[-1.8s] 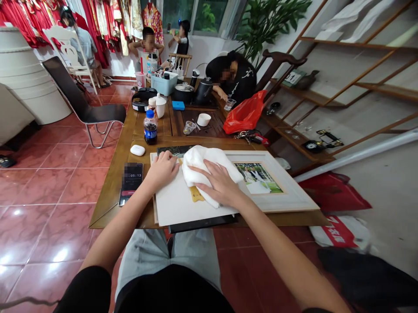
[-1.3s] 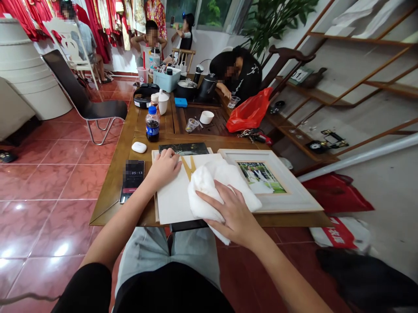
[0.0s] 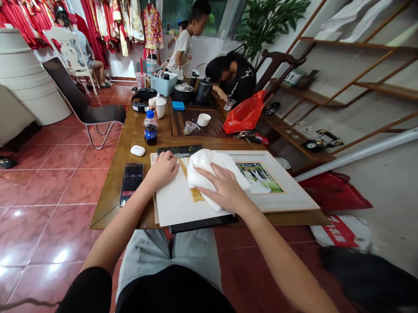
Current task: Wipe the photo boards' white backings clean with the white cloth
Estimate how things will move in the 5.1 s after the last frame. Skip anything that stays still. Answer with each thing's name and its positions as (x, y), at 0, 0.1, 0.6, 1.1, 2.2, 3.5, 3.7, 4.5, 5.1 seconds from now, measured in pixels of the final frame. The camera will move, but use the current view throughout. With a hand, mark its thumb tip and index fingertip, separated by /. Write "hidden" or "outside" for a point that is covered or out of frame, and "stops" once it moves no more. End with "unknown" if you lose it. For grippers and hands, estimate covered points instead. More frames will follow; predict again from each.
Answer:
white cloth: (213, 173) (213, 167) (227, 190) (217, 170) (219, 170) (227, 190) (221, 179) (225, 186) (216, 181)
right hand: (198, 186)/(195, 168) (197, 178)/(195, 161) (210, 205)/(207, 184) (202, 181)/(201, 164) (201, 178)/(202, 161) (209, 199)/(210, 179) (203, 186)/(205, 169) (207, 195)/(208, 177) (199, 191)/(195, 173)

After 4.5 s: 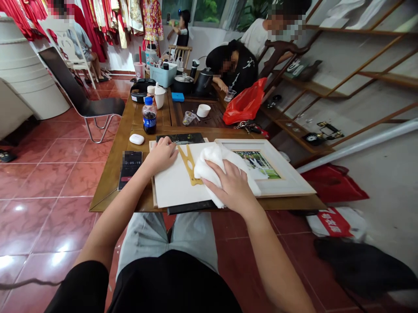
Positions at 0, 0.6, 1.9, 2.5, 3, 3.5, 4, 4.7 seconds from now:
white cloth: (221, 169) (213, 164) (225, 180) (212, 152) (223, 184) (207, 160) (202, 151) (206, 180)
right hand: (204, 178)/(206, 161) (196, 174)/(193, 158) (210, 192)/(206, 173) (196, 158)/(197, 144) (207, 201)/(203, 179) (188, 173)/(186, 155) (184, 161)/(183, 148) (188, 203)/(182, 180)

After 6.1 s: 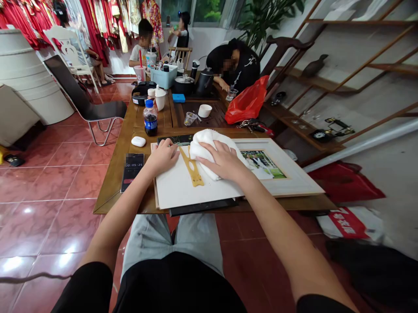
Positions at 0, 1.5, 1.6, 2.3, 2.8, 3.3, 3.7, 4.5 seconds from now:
white cloth: (214, 151) (210, 148) (211, 151) (212, 178) (201, 147) (208, 172) (209, 185) (212, 186)
right hand: (198, 158)/(198, 144) (194, 153)/(193, 140) (195, 159)/(194, 145) (195, 197)/(190, 175) (181, 154)/(181, 140) (191, 190)/(187, 170) (191, 208)/(184, 184) (195, 208)/(190, 184)

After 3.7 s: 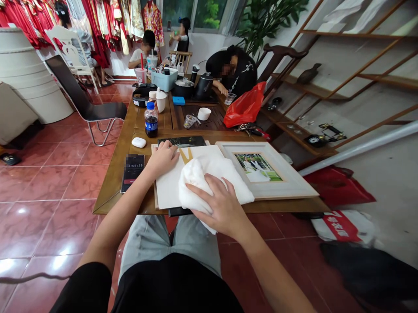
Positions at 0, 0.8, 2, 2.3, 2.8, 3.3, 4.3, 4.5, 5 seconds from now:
white cloth: (209, 186) (212, 187) (215, 161) (227, 183) (209, 186) (201, 161) (209, 184) (202, 185) (184, 184)
right hand: (191, 208)/(185, 185) (196, 209)/(190, 185) (202, 170)/(202, 155) (212, 197)/(210, 177) (192, 206)/(188, 183) (183, 171)/(182, 154) (193, 206)/(187, 183) (184, 209)/(177, 186) (167, 215)/(161, 188)

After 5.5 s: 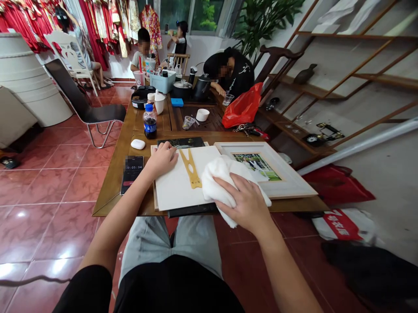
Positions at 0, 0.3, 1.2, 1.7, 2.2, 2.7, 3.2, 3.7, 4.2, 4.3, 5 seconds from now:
white cloth: (230, 183) (221, 171) (200, 147) (205, 163) (203, 182) (185, 185) (218, 190) (213, 161) (198, 148) (197, 148) (207, 180)
right hand: (215, 198)/(211, 178) (206, 180)/(204, 163) (183, 152)/(181, 142) (189, 175)/(185, 161) (185, 204)/(180, 182) (165, 218)/(159, 189) (200, 212)/(196, 188) (196, 170)/(195, 155) (181, 153)/(179, 142) (180, 154)/(178, 143) (189, 201)/(185, 180)

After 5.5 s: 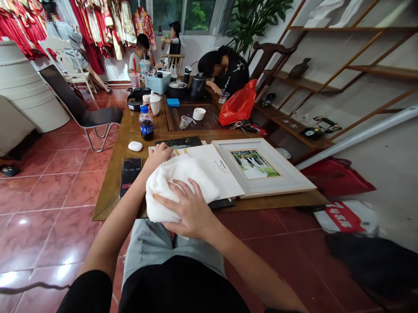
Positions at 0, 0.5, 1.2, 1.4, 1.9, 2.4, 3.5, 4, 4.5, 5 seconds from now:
white cloth: (177, 187) (214, 190) (211, 157) (204, 151) (195, 151) (205, 179) (222, 192) (213, 164) (192, 149) (197, 163)
left hand: (174, 154)/(174, 153) (173, 154)/(174, 153) (173, 155)/(173, 155) (173, 155)/(173, 156) (171, 157)/(172, 159) (172, 155)/(173, 154) (173, 155)/(174, 154) (173, 155)/(173, 156) (171, 157)/(170, 161) (171, 156)/(173, 157)
right hand: (159, 225)/(153, 196) (199, 212)/(194, 189) (195, 164)/(194, 151) (188, 156)/(188, 146) (178, 158)/(175, 148) (187, 197)/(183, 178) (204, 214)/(199, 191) (196, 172)/(196, 157) (177, 151)/(176, 143) (181, 175)/(178, 162)

